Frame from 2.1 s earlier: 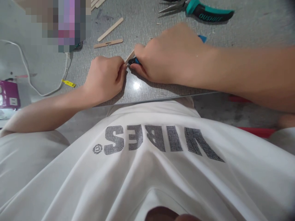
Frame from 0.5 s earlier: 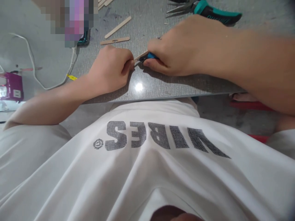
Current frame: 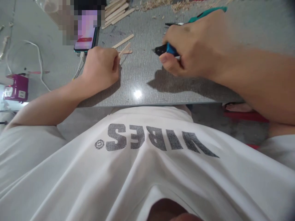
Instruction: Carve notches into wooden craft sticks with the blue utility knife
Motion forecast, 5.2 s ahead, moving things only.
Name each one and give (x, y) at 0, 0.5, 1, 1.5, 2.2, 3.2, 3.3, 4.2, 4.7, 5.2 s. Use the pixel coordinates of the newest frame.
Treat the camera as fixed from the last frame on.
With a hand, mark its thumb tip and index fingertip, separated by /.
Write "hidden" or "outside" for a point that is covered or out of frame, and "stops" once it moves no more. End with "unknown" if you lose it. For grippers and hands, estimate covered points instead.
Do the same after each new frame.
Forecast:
blue utility knife: (177, 47) (163, 62) (163, 67) (163, 67) (161, 68) (161, 74) (161, 73) (163, 64) (162, 64) (162, 70)
wooden craft stick: (123, 51) (139, 64) (140, 58) (139, 58) (139, 59) (139, 69) (139, 68) (139, 57) (139, 57) (140, 63)
left hand: (124, 67)/(119, 73) (133, 71)/(126, 82) (130, 68)/(130, 79) (130, 69)/(130, 79) (130, 69)/(130, 79) (134, 78)/(125, 85) (133, 78)/(126, 86) (132, 65)/(128, 77) (134, 65)/(129, 78) (137, 73)/(126, 84)
right hand: (154, 55)/(162, 45) (148, 67)/(156, 64) (144, 72)/(153, 62) (145, 72)/(152, 63) (143, 70)/(149, 63) (141, 79)/(151, 77) (141, 79)/(150, 77) (140, 73)/(150, 60) (142, 74)/(151, 59) (142, 78)/(152, 72)

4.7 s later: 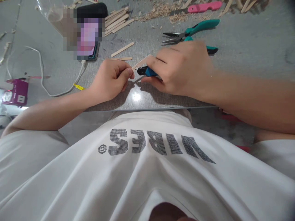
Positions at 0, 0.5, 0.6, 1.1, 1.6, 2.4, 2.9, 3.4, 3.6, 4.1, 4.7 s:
blue utility knife: (161, 71) (161, 76) (161, 76) (160, 72) (161, 75) (163, 72) (164, 66) (165, 63) (165, 63) (156, 68) (153, 78)
wooden craft stick: (140, 64) (141, 69) (140, 69) (141, 60) (141, 63) (141, 58) (143, 55) (143, 51) (143, 50) (141, 61) (143, 61)
left hand: (134, 71)/(129, 83) (138, 78)/(127, 89) (137, 78)/(126, 90) (139, 69)/(133, 82) (136, 74)/(130, 88) (133, 69)/(133, 81) (137, 66)/(134, 79) (141, 63)/(135, 76) (142, 63)/(134, 75) (141, 67)/(139, 74) (143, 74)/(142, 77)
right hand: (142, 79)/(151, 65) (142, 83)/(151, 77) (142, 83)/(151, 77) (140, 79)/(148, 69) (142, 82)/(150, 74) (141, 80)/(155, 72) (142, 78)/(145, 61) (144, 64)/(150, 56) (141, 78)/(151, 54) (142, 70)/(139, 61) (147, 77)/(142, 71)

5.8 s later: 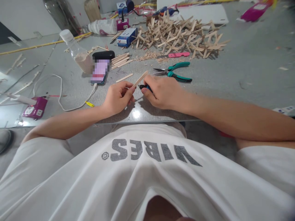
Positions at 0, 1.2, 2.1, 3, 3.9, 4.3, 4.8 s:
blue utility knife: (150, 89) (152, 92) (152, 94) (151, 96) (160, 108) stops
wooden craft stick: (139, 80) (141, 83) (142, 83) (143, 85) (144, 84) stops
left hand: (139, 89)/(134, 91) (137, 88)/(136, 93) (137, 91)/(135, 96) (136, 95)/(137, 97) (139, 94)/(138, 96) (141, 93)/(139, 97) (144, 90)/(137, 97)
right hand: (140, 90)/(144, 85) (141, 92)/(147, 89) (140, 95)/(142, 88) (141, 94)/(137, 93) (142, 93)/(144, 102) (145, 93)/(144, 101) (145, 89)/(144, 99)

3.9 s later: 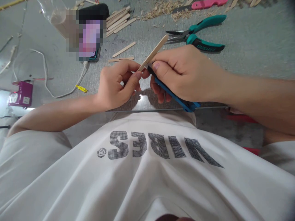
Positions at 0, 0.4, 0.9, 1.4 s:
blue utility knife: (173, 92) (173, 90) (174, 90) (182, 70)
wooden craft stick: (151, 56) (152, 57) (153, 54) (138, 43)
left hand: (143, 72)/(141, 76) (145, 70)/(142, 76) (150, 65)/(140, 76) (132, 55)/(128, 63)
right hand: (147, 70)/(149, 84) (151, 70)/(149, 83) (151, 64)/(150, 80) (159, 41)/(164, 61)

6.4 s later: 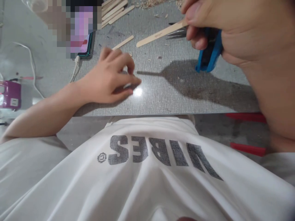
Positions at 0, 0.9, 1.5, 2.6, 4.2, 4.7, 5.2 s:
blue utility knife: hidden (159, 76) (157, 80) hidden (163, 72) (184, 33) (156, 74)
wooden craft stick: hidden (140, 67) (143, 66) (143, 69) (141, 72) (142, 71) (139, 75)
left hand: (132, 93)/(133, 86) (130, 77)/(126, 86) (129, 78)/(126, 90) (130, 83)/(128, 91) (129, 77)/(128, 88) (128, 78)/(127, 88) (127, 78)/(127, 88)

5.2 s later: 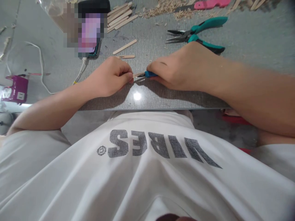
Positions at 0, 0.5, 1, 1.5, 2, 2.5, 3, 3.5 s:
right hand: (152, 75)/(154, 74) (150, 74)/(154, 72) (160, 72)/(151, 74) (157, 74)/(147, 77) (153, 74)/(149, 71) (142, 82)/(154, 78) (140, 82)/(153, 75) (140, 81)/(152, 76)

